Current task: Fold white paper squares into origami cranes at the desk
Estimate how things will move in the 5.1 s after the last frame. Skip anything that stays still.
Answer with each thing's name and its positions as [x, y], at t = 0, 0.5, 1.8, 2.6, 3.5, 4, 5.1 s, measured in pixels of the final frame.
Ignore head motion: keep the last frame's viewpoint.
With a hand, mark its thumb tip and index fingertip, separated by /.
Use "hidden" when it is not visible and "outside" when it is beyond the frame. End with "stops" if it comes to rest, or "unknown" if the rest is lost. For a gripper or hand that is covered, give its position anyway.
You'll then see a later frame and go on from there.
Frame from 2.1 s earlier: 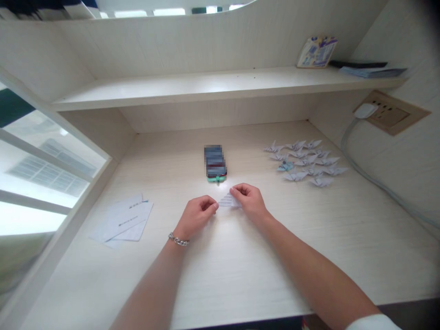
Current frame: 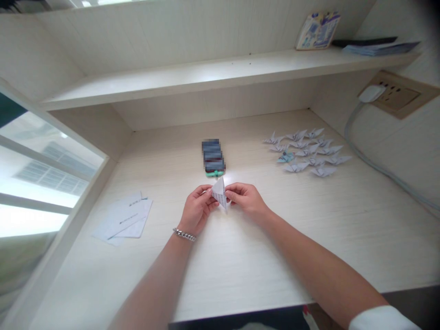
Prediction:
folded white origami paper: [219, 192] [220, 193] [218, 192] [227, 199] [222, 193] [225, 190] [221, 192]
left hand: [214, 191]/[214, 189] [215, 192]/[215, 191] [214, 190]/[216, 191] [219, 196]/[221, 193] [215, 192]/[212, 190] [222, 198]/[217, 191] [222, 198]/[215, 188]
right hand: [226, 194]/[222, 193] [226, 195]/[220, 191] [226, 197]/[222, 191] [232, 199]/[224, 193] [232, 184]/[228, 184] [230, 189]/[234, 177] [225, 196]/[226, 184]

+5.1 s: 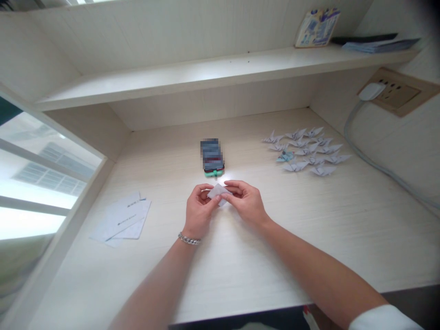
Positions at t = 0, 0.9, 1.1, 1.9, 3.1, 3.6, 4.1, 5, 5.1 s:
folded white origami paper: [220, 192] [222, 196] [223, 197] [224, 199] [224, 203] [225, 203] [224, 203] [224, 194] [224, 194]
left hand: [221, 198]/[213, 189] [224, 201]/[221, 187] [225, 201]/[221, 188] [223, 200]/[221, 188] [221, 198]/[221, 192] [222, 198]/[222, 193] [221, 198]/[222, 195] [229, 204]/[224, 195] [229, 204]/[224, 196]
right hand: [224, 196]/[225, 184] [226, 194]/[222, 187] [226, 193]/[222, 187] [227, 193]/[222, 188] [226, 194]/[218, 191] [227, 195]/[217, 192] [226, 195]/[221, 188] [226, 193]/[228, 182] [225, 193]/[228, 183]

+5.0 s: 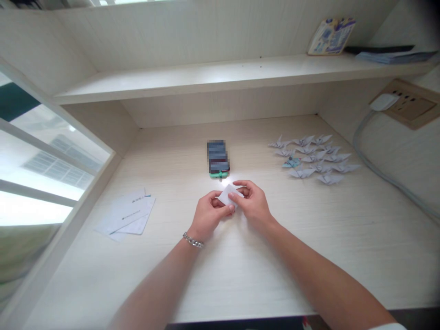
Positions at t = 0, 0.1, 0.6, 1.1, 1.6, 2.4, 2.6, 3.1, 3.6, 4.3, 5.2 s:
left hand: [234, 206]/[229, 197] [234, 206]/[229, 198] [219, 194]/[221, 188] [233, 205]/[227, 195] [228, 200]/[221, 190] [230, 203]/[222, 191] [229, 202]/[221, 191] [228, 203]/[222, 193] [222, 199]/[216, 188] [222, 197]/[217, 188] [218, 196]/[219, 196]
right hand: [232, 195]/[234, 184] [231, 194]/[234, 185] [231, 194]/[235, 185] [233, 192]/[235, 186] [229, 198]/[231, 187] [235, 193]/[239, 182] [242, 185]/[246, 178] [230, 198]/[232, 187] [227, 202]/[229, 188] [228, 199]/[230, 189] [230, 195]/[228, 196]

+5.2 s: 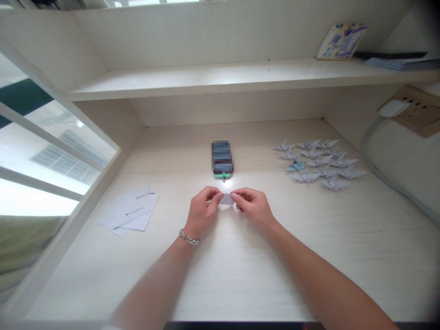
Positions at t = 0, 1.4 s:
folded white origami paper: [226, 199] [229, 208]

